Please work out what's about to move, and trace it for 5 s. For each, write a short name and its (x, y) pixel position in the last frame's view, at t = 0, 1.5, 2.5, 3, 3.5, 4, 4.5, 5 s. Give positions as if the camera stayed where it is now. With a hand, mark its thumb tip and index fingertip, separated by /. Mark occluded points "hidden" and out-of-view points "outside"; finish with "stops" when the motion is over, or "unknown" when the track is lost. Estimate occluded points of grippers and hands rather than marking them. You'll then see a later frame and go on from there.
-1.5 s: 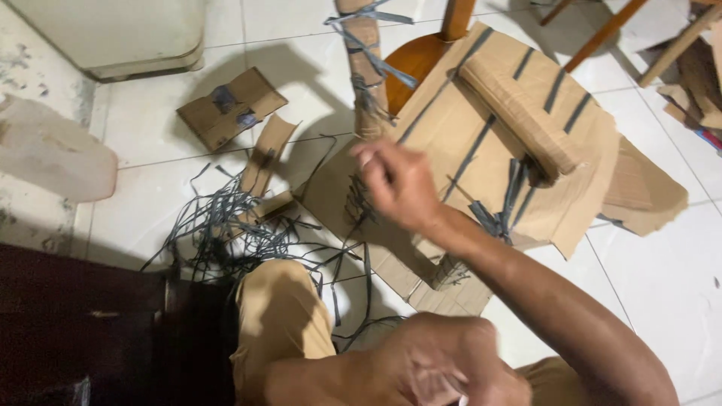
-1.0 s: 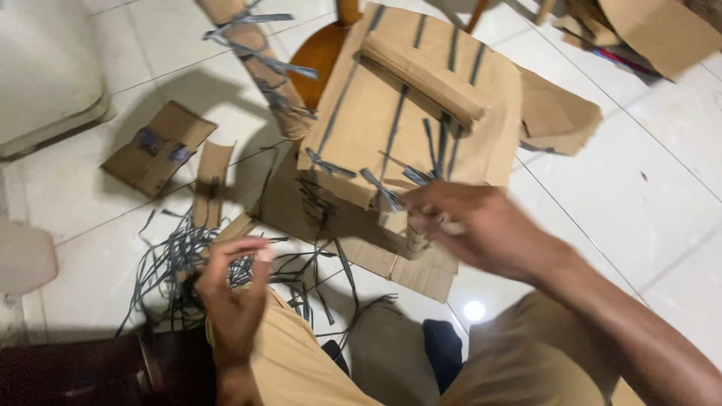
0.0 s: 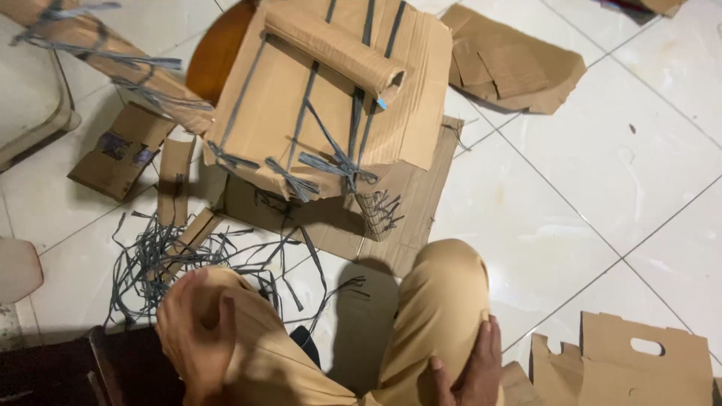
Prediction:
strand of dark plastic string: hidden (231, 184) (247, 264) (172, 89) (159, 113) (170, 105) (179, 137) (179, 133)
left hand: (235, 298)/(206, 273) (257, 221)/(239, 217) (225, 294)/(228, 287) (126, 84)/(147, 80) (124, 87)/(141, 78) (133, 127)/(138, 126) (162, 167)/(165, 172) (136, 141)/(149, 148)
right hand: (437, 356)/(484, 318) (371, 323)/(368, 305) (238, 227)/(219, 229) (198, 69)/(196, 76) (177, 88)/(184, 89) (200, 118)/(178, 109) (165, 127)/(145, 124) (166, 142)/(149, 144)

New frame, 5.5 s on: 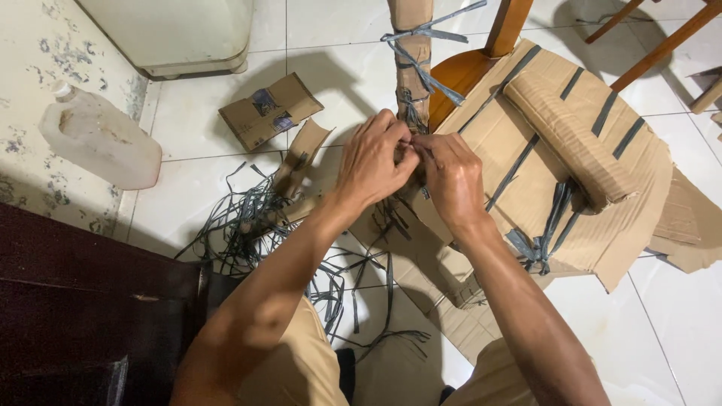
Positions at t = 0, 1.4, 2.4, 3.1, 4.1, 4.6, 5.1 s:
strand of dark plastic string: (412, 143) (419, 127) (416, 129) (427, 130) (422, 129) (416, 130) (409, 124)
left hand: (405, 147)/(402, 144) (386, 115)/(384, 117) (391, 126)/(389, 127) (425, 136)/(431, 121) (415, 135)/(417, 129) (412, 129)/(415, 126) (390, 121)/(384, 110)
right hand: (422, 151)/(415, 146) (462, 120)/(458, 123) (444, 122)/(437, 126) (426, 134)/(423, 130) (429, 125)/(433, 122) (418, 136)/(418, 128) (420, 134)/(415, 131)

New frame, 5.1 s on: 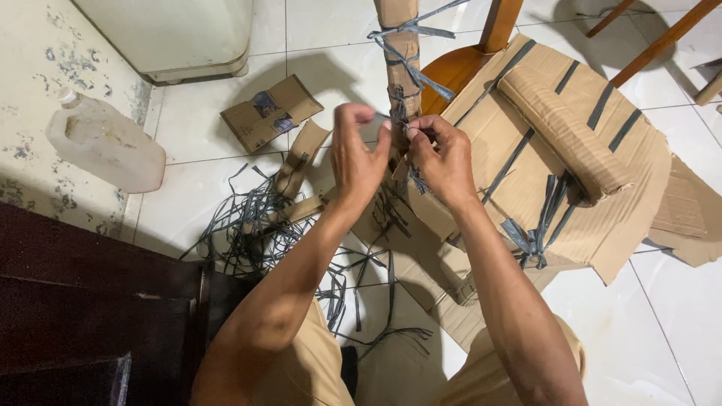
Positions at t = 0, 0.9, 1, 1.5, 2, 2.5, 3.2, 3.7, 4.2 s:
strand of dark plastic string: (400, 124) (397, 131) (398, 131) (409, 130) (426, 100) stops
left hand: (381, 122)/(375, 111) (397, 146)/(395, 141) (398, 149)/(397, 144) (382, 138)/(380, 129) (356, 166)/(345, 150) (432, 244)/(404, 228) (401, 211)/(393, 198) (357, 181)/(354, 172) (345, 230)/(334, 220)
right hand: (412, 134)/(407, 131) (406, 133)/(405, 131) (403, 134)/(404, 132) (441, 116)/(448, 115) (432, 295)/(432, 297) (683, 286)/(667, 275) (521, 269)/(522, 264) (506, 292)/(486, 285) (482, 291)/(459, 278)

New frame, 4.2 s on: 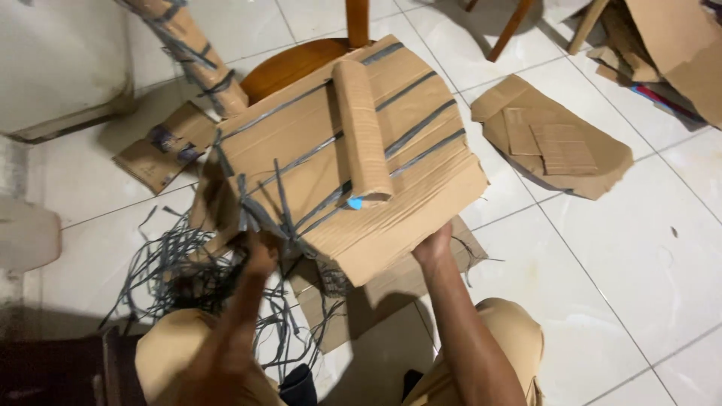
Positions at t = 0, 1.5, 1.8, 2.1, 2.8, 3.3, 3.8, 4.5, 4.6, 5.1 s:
rolled cardboard sleeve: (361, 133) (361, 133) (361, 133) (361, 133) (341, 175) (331, 164) (301, 158) (296, 159) stops
left hand: (268, 238)/(256, 230) (292, 310)/(264, 289) (258, 344)/(232, 326) (266, 310)/(240, 278) (327, 231)/(308, 187) (312, 228)/(297, 188) (294, 229)/(284, 183) stops
right hand: (387, 266)/(369, 259) (391, 298)/(369, 285) (348, 308)/(322, 321) (277, 368)/(268, 373) (275, 385)/(272, 387) stops

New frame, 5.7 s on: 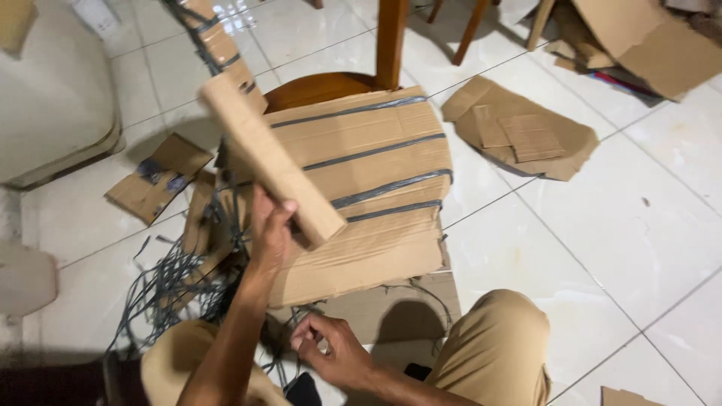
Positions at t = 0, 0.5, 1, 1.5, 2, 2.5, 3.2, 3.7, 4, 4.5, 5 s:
rolled cardboard sleeve: (271, 158) (288, 145) (426, 162) (380, 0) outside outside outside outside outside outside outside
left hand: (294, 210)/(277, 165) (308, 202)/(296, 163) (416, 231)/(390, 172) (378, 68)/(335, 3) (400, 18)/(378, 4) (412, 42)/(390, 19) (411, 66)/(403, 55) (409, 61)/(401, 50) stops
right hand: (298, 342)/(298, 343) (395, 243)/(393, 231) (424, 194)/(438, 154) (394, 18)/outside (388, 13)/outside (371, 3)/outside outside outside outside outside outside

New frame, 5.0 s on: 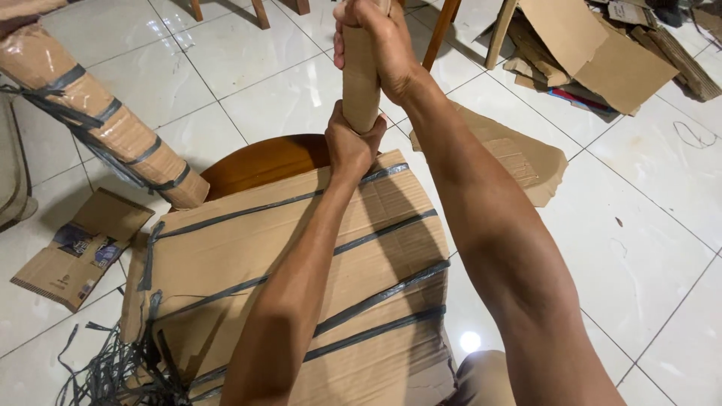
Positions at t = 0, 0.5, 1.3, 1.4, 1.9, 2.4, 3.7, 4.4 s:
rolled cardboard sleeve: (362, 56) (363, 57) (359, 56) (361, 53) (360, 55) (361, 54) (357, 59) (371, 89)
left hand: (383, 121)/(363, 105) (384, 125)/(363, 105) (384, 128)/(363, 101) (381, 128)/(360, 101) (379, 129)/(353, 98) (379, 127)/(353, 93) (385, 116)/(360, 102) (379, 156)/(327, 100)
right hand: (349, 18)/(336, 26) (349, 32)/(334, 61) (349, 54)/(342, 74) (352, 54)/(344, 73) (352, 56)/(344, 79) (351, 56)/(344, 80) (407, 102)/(395, 89) (527, 279)/(513, 276)

